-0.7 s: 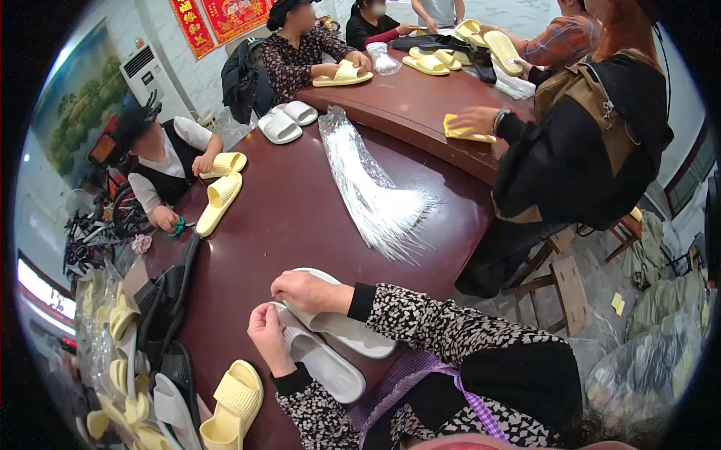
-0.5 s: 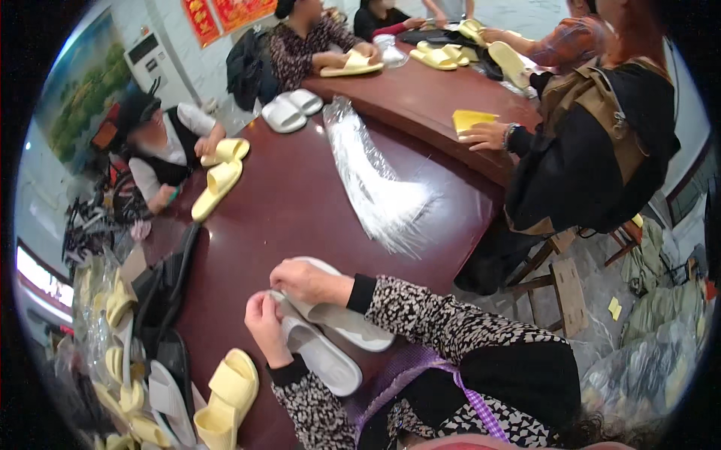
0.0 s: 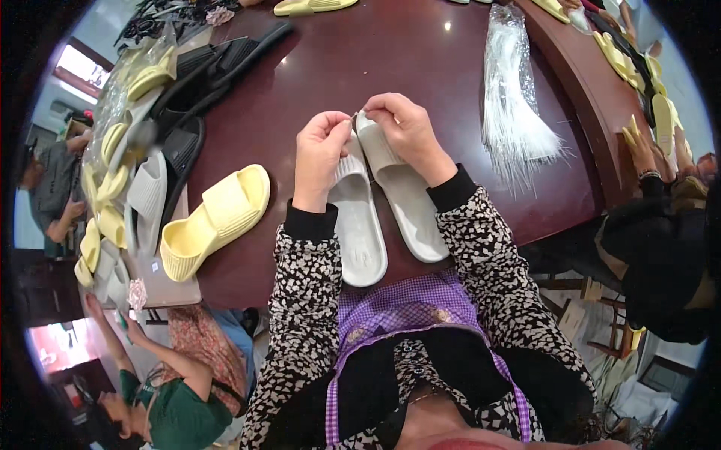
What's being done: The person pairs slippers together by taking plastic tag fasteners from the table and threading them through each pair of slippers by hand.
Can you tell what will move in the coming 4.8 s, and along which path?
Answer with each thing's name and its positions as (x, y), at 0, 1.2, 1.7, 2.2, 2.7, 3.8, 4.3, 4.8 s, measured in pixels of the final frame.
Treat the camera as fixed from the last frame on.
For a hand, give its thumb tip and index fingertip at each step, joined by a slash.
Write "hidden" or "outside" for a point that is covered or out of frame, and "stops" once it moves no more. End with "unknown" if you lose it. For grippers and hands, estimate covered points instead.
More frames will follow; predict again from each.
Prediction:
thin plastic tag fastener: (356, 115) (352, 120) (355, 119) (357, 119) (355, 118) (358, 122) (353, 124) (348, 127)
right hand: (374, 112)/(370, 106) (363, 121)/(365, 119) (375, 117)/(371, 111) (369, 121)/(368, 118) (369, 121)/(367, 117) (372, 121)/(368, 119) (371, 122)/(367, 117) (358, 133)/(360, 132)

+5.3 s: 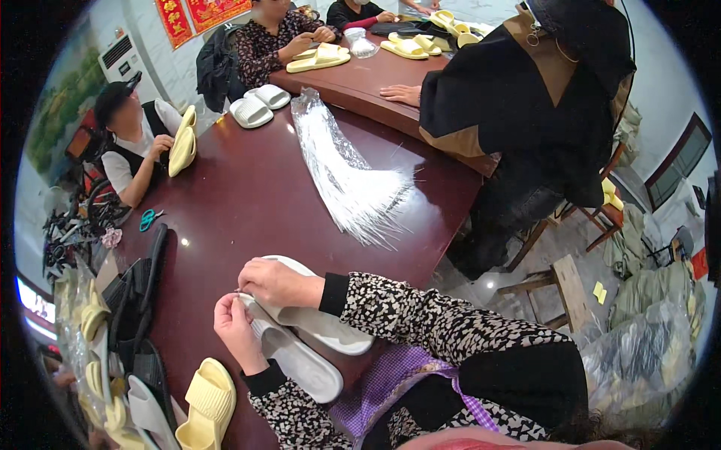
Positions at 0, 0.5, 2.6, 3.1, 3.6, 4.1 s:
light grey slipper: (295, 355) (295, 355) (295, 355) (295, 355) (295, 355) (283, 278)
light grey slipper: (321, 318) (321, 318) (321, 318) (321, 318) (309, 300) (318, 227)
left hand: (234, 297)/(236, 295) (214, 291)/(212, 284) (153, 423)/(75, 278) (230, 377)/(210, 364) (225, 443)/(206, 444) outside
right hand: (248, 290)/(248, 287) (252, 260)/(247, 256) unknown

